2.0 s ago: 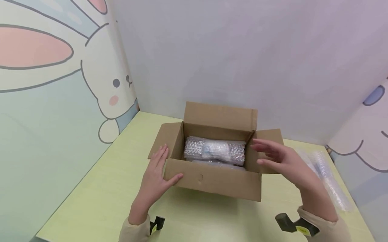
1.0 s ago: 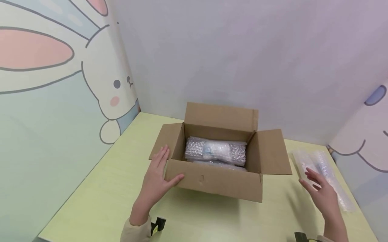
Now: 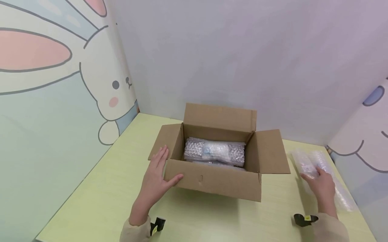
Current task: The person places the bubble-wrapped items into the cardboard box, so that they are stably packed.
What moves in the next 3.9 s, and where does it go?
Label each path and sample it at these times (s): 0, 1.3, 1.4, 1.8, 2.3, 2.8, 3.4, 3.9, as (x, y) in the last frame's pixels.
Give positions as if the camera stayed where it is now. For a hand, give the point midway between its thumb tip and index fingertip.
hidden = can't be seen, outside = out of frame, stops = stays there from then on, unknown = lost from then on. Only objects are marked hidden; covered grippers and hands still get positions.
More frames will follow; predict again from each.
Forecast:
bubble-wrapped item with pink markings: (308, 171) (327, 170) (330, 171) (337, 167) (338, 146) (308, 135) (247, 136) (225, 149)
right hand: (316, 171) (334, 172) (337, 172) (346, 169) (349, 153) (319, 140) (255, 138) (233, 150)

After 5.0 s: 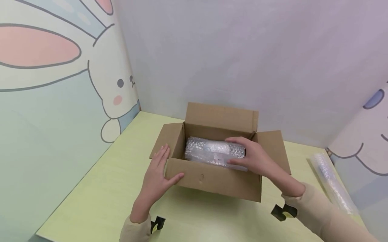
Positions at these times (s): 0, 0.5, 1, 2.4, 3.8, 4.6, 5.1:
bubble-wrapped item with blue markings: (332, 183) (332, 183) (332, 183) (332, 183) (336, 167) (315, 129) (279, 120)
right hand: (229, 153) (238, 157) (272, 170) (346, 174) (341, 165) (325, 134) (290, 130)

